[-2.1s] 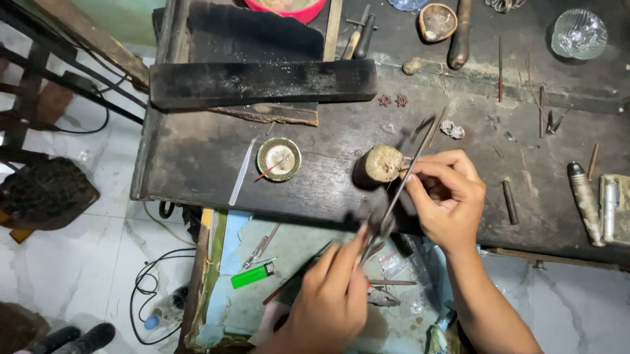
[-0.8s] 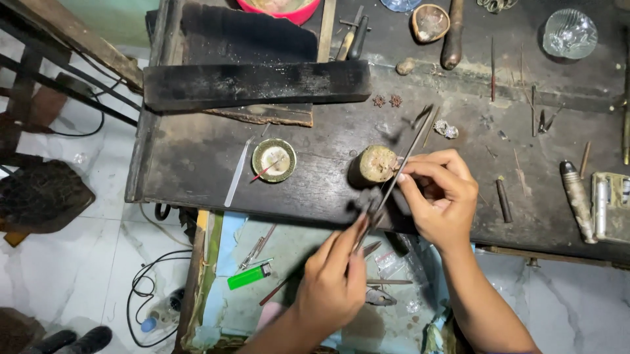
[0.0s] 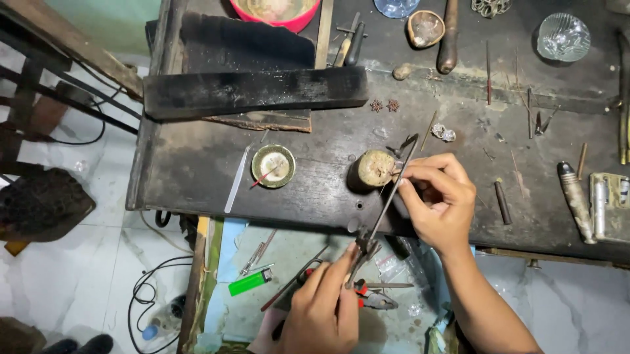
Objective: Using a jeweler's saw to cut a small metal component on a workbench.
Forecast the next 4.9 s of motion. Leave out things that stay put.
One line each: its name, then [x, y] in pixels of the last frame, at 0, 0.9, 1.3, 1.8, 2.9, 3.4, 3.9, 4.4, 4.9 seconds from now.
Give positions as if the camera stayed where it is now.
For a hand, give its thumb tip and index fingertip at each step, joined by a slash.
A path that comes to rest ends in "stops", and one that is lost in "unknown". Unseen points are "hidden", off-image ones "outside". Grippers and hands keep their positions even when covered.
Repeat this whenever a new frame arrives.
jeweler's saw: [372, 232] [380, 203] [375, 212] [375, 217] [382, 202] [369, 230] [385, 200] [382, 202] [375, 203]
left hand: [340, 285]/[355, 245] [357, 247]/[365, 217] [354, 258]/[360, 226] [352, 267]/[363, 228] [357, 251]/[367, 215] [342, 287]/[352, 242] [366, 248]/[371, 207] [361, 249]/[367, 212] [359, 253]/[365, 219]

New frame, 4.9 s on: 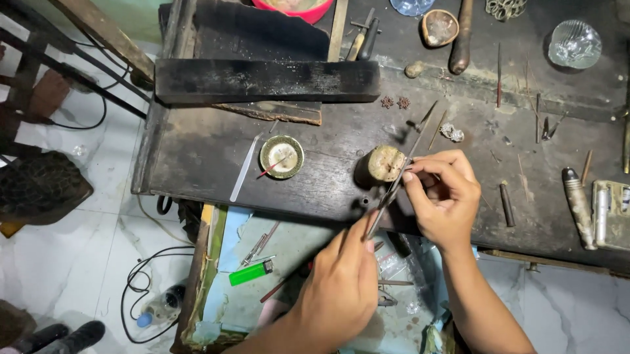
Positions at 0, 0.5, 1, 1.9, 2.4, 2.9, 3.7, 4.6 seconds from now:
jeweler's saw: [388, 197] [389, 207] [393, 205] [397, 187] [384, 211] [382, 207] [392, 194] [385, 215]
left hand: [369, 246]/[376, 212] [366, 256]/[372, 217] [363, 255]/[374, 217] [373, 242]/[381, 203] [362, 257]/[371, 221] [366, 255]/[369, 221] [373, 240]/[375, 204] [358, 264]/[367, 225]

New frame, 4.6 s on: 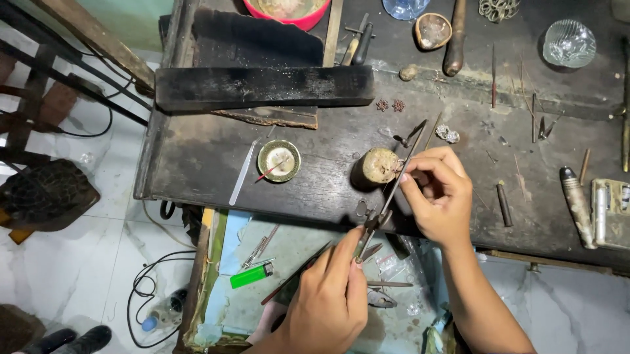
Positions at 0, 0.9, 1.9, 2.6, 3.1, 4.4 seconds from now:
jeweler's saw: [379, 216] [375, 216] [378, 212] [387, 198] [370, 228] [281, 248]
small metal ring: [403, 168] [401, 168] [401, 169] [403, 169] [400, 170] [482, 208]
left hand: [354, 265]/[361, 227] [359, 265]/[361, 228] [364, 263]/[362, 225] [369, 242]/[374, 204] [349, 276]/[355, 237] [285, 260]/[282, 245]
right hand: [402, 172]/[404, 173] [401, 171]/[403, 172] [401, 172]/[403, 172] [405, 172]/[405, 171] [401, 173]/[404, 175] [484, 221]/[485, 216]

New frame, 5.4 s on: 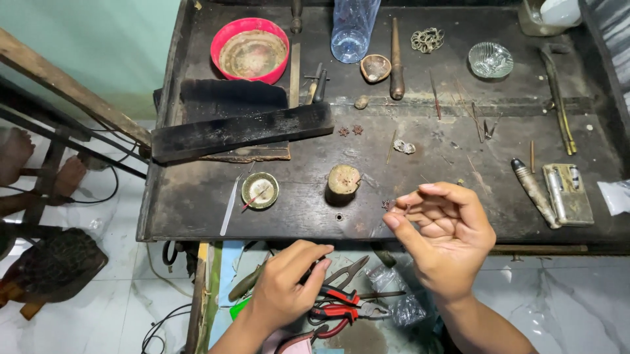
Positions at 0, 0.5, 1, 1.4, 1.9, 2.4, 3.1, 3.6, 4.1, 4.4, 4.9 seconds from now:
small metal ring: [397, 209] [390, 206] [399, 199] [372, 201] [360, 204] [349, 193] stops
red and black combination pliers: [345, 304] [345, 304] [345, 304] [342, 302] [312, 265] [275, 282] stops
flat metal file: [379, 295] [379, 295] [379, 295] [379, 295] [379, 295] [366, 303] [331, 201] [337, 193] [346, 177] [335, 199] [338, 198]
left hand: [326, 261]/[330, 249] [329, 264]/[333, 253] [266, 234]/[266, 224] [332, 329]/[339, 299] [317, 286]/[317, 268] [332, 309]/[346, 306] [315, 241]/[321, 216] [322, 230]/[328, 207] [327, 217]/[335, 191] [329, 234]/[331, 206] [330, 238]/[334, 210]
right hand: [391, 217]/[426, 191] [388, 215]/[405, 203] [408, 185]/[413, 185] [374, 200]/[380, 189] [363, 204]/[365, 200] [351, 197]/[353, 194] stops

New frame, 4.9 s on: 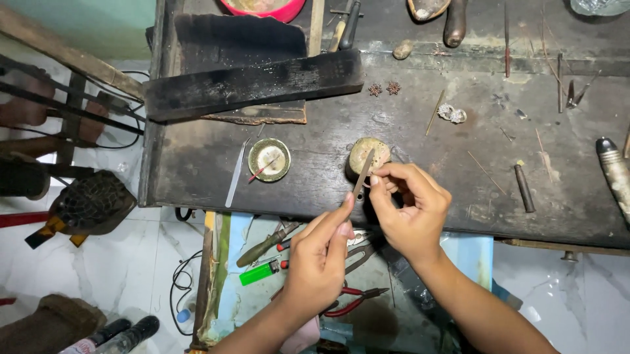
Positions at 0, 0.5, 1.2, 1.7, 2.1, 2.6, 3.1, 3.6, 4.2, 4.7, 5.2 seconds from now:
small metal ring: [373, 174] [372, 175] [371, 176] [367, 223] [361, 229] [360, 217] [373, 171] stops
flat metal file: [359, 183] [365, 175] [365, 173] [336, 176] [330, 190] [323, 174] [349, 200] [350, 200] [353, 196] [358, 189] [364, 173]
left hand: [345, 228]/[353, 196] [349, 224]/[357, 191] [351, 220]/[357, 185] [355, 222]/[355, 206] [347, 233]/[348, 223] [341, 222]/[349, 210] [336, 238]/[345, 209] [335, 239]/[344, 211] [338, 234]/[347, 206] [346, 232]/[353, 205] [352, 219]/[357, 192]
right hand: [378, 175]/[375, 175] [378, 175]/[377, 174] [378, 176]/[375, 176] [375, 220]/[374, 215] [372, 227]/[364, 227] [370, 222]/[379, 206] [380, 179]/[381, 170] [379, 177]/[379, 175] stops

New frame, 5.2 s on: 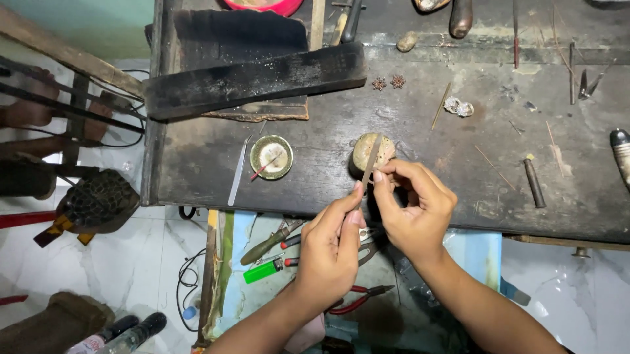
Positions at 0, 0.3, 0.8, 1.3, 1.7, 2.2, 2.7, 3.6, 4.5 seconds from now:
small metal ring: [376, 170] [378, 172] [449, 194] [434, 206] [427, 219] [443, 221] [440, 222] [445, 208] [418, 202]
flat metal file: [368, 169] [359, 179] [384, 291] [383, 289] [383, 291] [382, 289] stops
left hand: [357, 216]/[361, 189] [348, 227]/[342, 190] [365, 292]/[366, 291] [361, 292]/[367, 285] [362, 294]/[365, 289] [361, 292]/[366, 287] stops
right hand: [382, 171]/[382, 171] [383, 172]/[386, 172] [457, 209]/[468, 176] [454, 229]/[463, 173] [446, 237]/[451, 187] [463, 234]/[460, 225] [442, 237]/[461, 233] [433, 218]/[484, 191] [405, 222]/[466, 173]

